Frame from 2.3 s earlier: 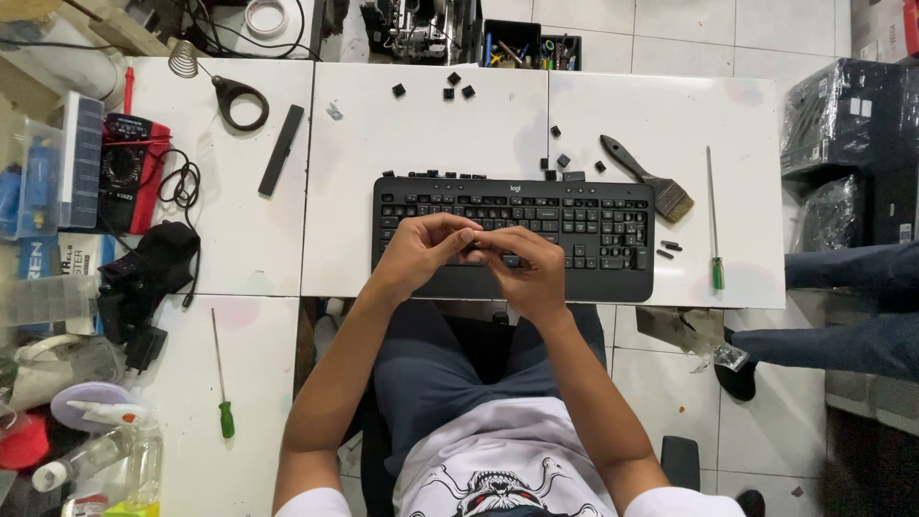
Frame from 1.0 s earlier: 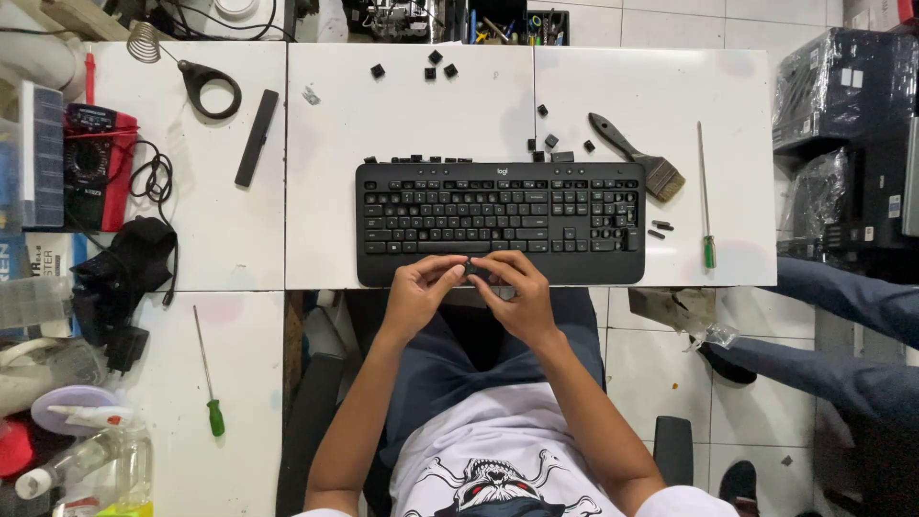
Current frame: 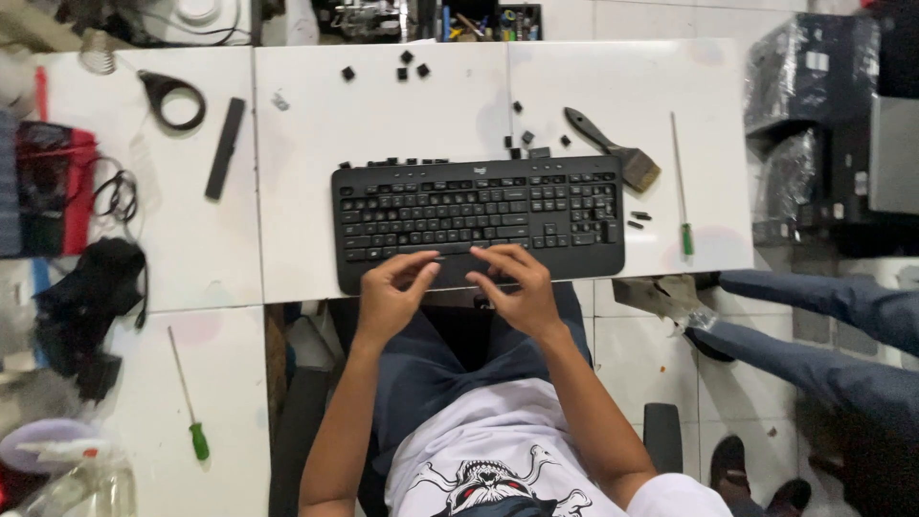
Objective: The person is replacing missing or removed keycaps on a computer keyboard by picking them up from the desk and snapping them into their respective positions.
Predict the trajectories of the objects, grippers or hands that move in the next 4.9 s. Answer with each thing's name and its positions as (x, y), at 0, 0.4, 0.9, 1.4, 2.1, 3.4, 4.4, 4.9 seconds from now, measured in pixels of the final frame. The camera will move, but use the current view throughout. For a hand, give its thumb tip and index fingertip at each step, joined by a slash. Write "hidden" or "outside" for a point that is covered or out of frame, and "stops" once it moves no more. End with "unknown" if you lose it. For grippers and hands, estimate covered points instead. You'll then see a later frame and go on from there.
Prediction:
long green-handled screwdriver: (681, 187) (681, 185) (687, 176) (520, 245) hidden (481, 284) (683, 205) (683, 205)
small black keycap: (435, 258) (366, 215) (362, 215) hidden hidden hidden hidden (374, 237)
small black keycap: hidden hidden hidden hidden hidden (449, 221) (351, 155) (366, 143)
left hand: (439, 268)/(437, 251) (365, 224)/(366, 219) (363, 225)/(363, 216) (439, 234)/(446, 215) (441, 233)/(449, 213) (448, 232)/(449, 218) (357, 164)/(353, 147) (371, 146)/(363, 133)
right hand: (470, 275)/(471, 250) (671, 228)/(691, 210) (688, 231)/(688, 207) (549, 264)/(525, 243) (498, 199)/(503, 203) (502, 333)/(489, 297) (661, 211)/(675, 193) (387, 246)/(375, 239)

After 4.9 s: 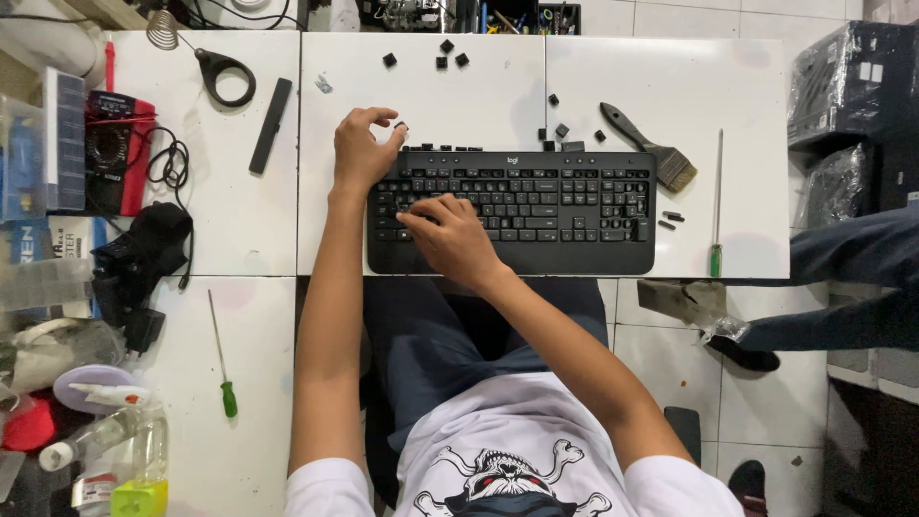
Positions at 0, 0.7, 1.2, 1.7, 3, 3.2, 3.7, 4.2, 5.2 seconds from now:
small black keycap: (401, 217) (405, 246) (456, 254) (482, 208) (473, 204) hidden hidden hidden hidden
small black keycap: (399, 126) (394, 127) (394, 127) (394, 127) (394, 127) (394, 127) (394, 127) (396, 125) (464, 255)
left hand: (403, 130)/(396, 117) (402, 243)/(409, 237) (455, 260)/(451, 248) (451, 256)/(449, 244) (437, 228)/(438, 221) (423, 227)/(424, 219) (412, 221)/(413, 213) (401, 131)/(389, 101) (464, 262)/(458, 246)
right hand: (412, 227)/(401, 219) (423, 249)/(409, 243) (458, 264)/(453, 247) (489, 212)/(483, 198) (468, 224)/(472, 207) (456, 242)/(469, 208) (458, 242)/(473, 211) (502, 251)/(514, 226) (467, 266)/(466, 249)

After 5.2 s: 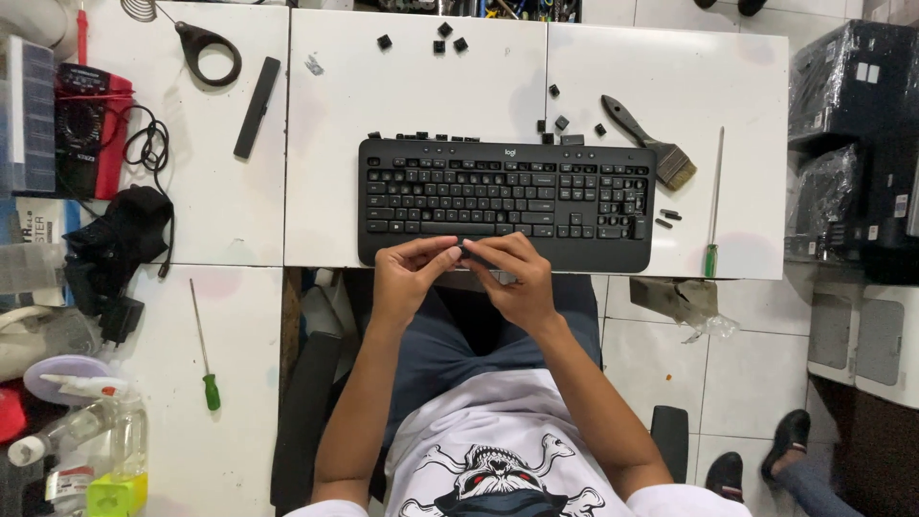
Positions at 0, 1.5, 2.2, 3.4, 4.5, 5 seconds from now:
small black keycap: (464, 248) (435, 204) (420, 187) (422, 221) (449, 269) (421, 241)
left hand: (463, 254)/(457, 238) (441, 212)/(435, 197) (424, 195)/(419, 180) (425, 232)/(429, 215) (446, 282)/(450, 259) (420, 251)/(422, 238)
right hand: (467, 259)/(466, 242) (671, 222)/(690, 209) (712, 244)/(719, 237) (701, 233)/(711, 227) (458, 279)/(454, 263) (453, 283)/(449, 260)

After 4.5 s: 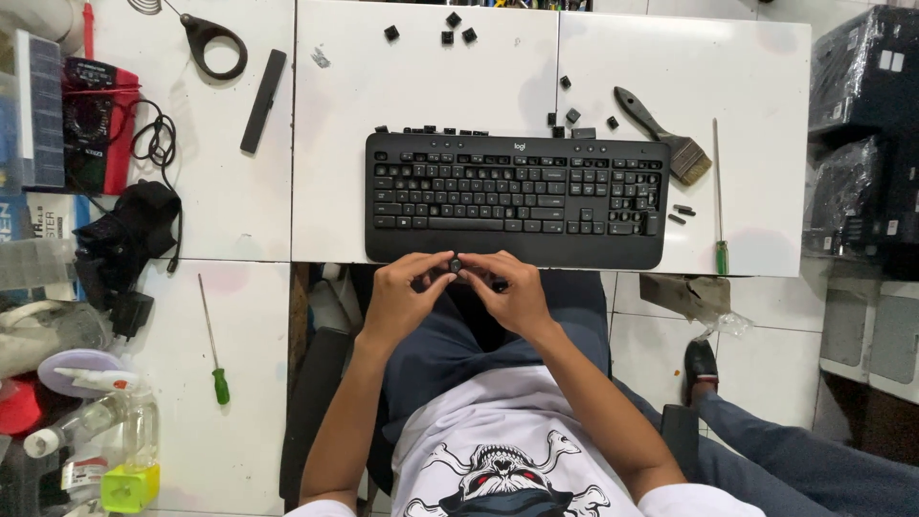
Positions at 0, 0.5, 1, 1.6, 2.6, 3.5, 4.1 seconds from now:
small black keycap: (455, 264) (427, 236) (431, 206) (430, 210) (433, 211) (430, 206) hidden
left hand: (452, 278)/(456, 254) (425, 246)/(427, 232) (427, 213)/(433, 205) (425, 215)/(429, 208) (429, 215)/(430, 207) (422, 207)/(424, 213) (446, 243)/(434, 210)
right hand: (464, 274)/(460, 259) (459, 278)/(455, 255) (462, 281)/(456, 266) (446, 229)/(433, 210) (441, 222)/(438, 213) (445, 216)/(436, 211) (457, 62)/(438, 42)

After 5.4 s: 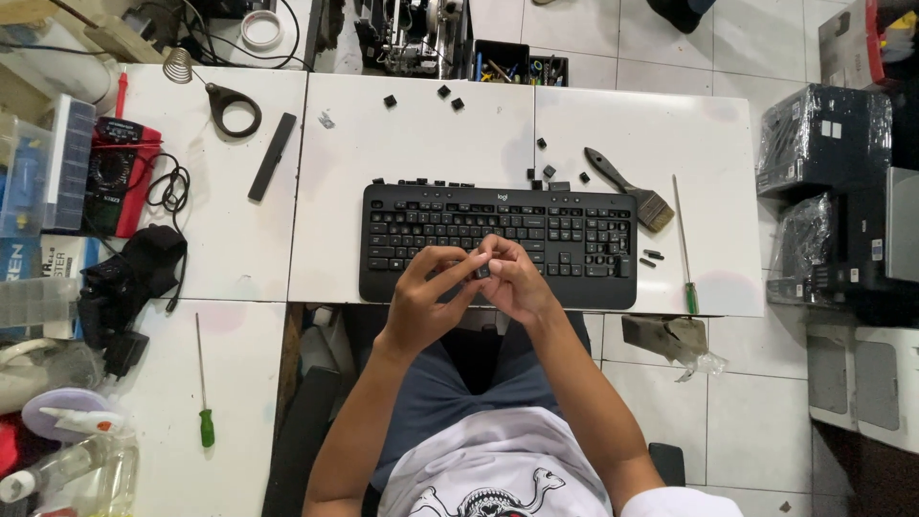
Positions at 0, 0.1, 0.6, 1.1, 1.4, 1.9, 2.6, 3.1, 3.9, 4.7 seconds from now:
small black keycap: (482, 269) (477, 268) (462, 289) (456, 288) (461, 287) (465, 290) (613, 261) (592, 259) stops
left hand: (481, 277)/(485, 257) (476, 276)/(477, 257) (469, 289)/(461, 285) (460, 296)/(454, 286) (459, 295)/(456, 278) (465, 297)/(460, 288) (455, 303)/(458, 291) (454, 303)/(456, 291) (454, 301)/(457, 290) (454, 287)/(458, 275)
right hand: (489, 259)/(485, 255) (484, 265)/(481, 258) (463, 298)/(465, 278) (461, 296)/(458, 280) (463, 297)/(465, 281) (471, 299)/(462, 282) (615, 268)/(614, 253) (594, 266)/(590, 251) (595, 265)/(594, 252) (587, 271)/(588, 268)

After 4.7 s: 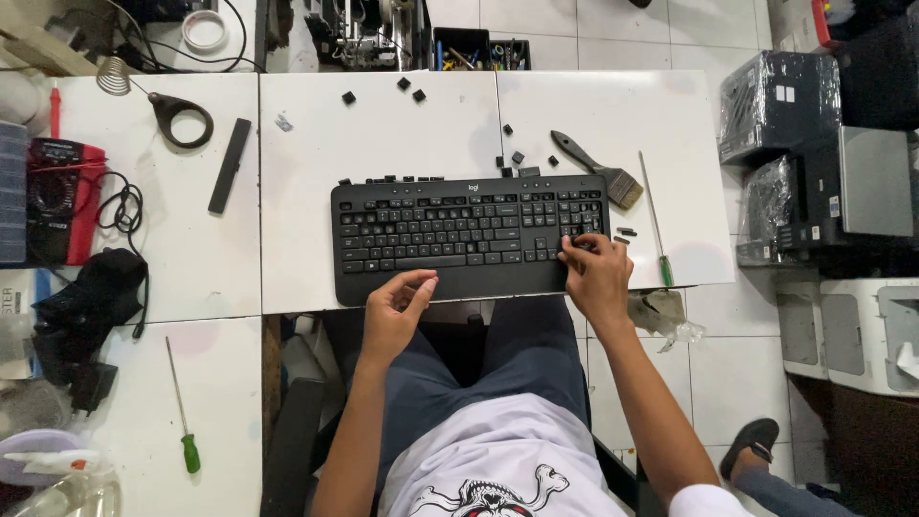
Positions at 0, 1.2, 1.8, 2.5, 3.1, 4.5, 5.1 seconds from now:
small black keycap: (517, 157) (511, 151) (473, 259) (481, 268) hidden (520, 156) (520, 156)
small black keycap: (507, 129) (507, 129) (507, 129) (507, 129) (503, 130) (479, 280) (583, 196)
left hand: (432, 286)/(434, 274) (394, 274)/(394, 268) (457, 275)/(455, 252) (462, 293)/(462, 278) (424, 283)/(424, 275) (480, 287)/(475, 275) (451, 274)/(455, 266)
right hand: (562, 257)/(563, 254) (508, 159)/(506, 144) (476, 271)/(475, 245) (484, 280)/(478, 261) (504, 136)/(506, 117) (486, 290)/(479, 275) (589, 198)/(580, 188)

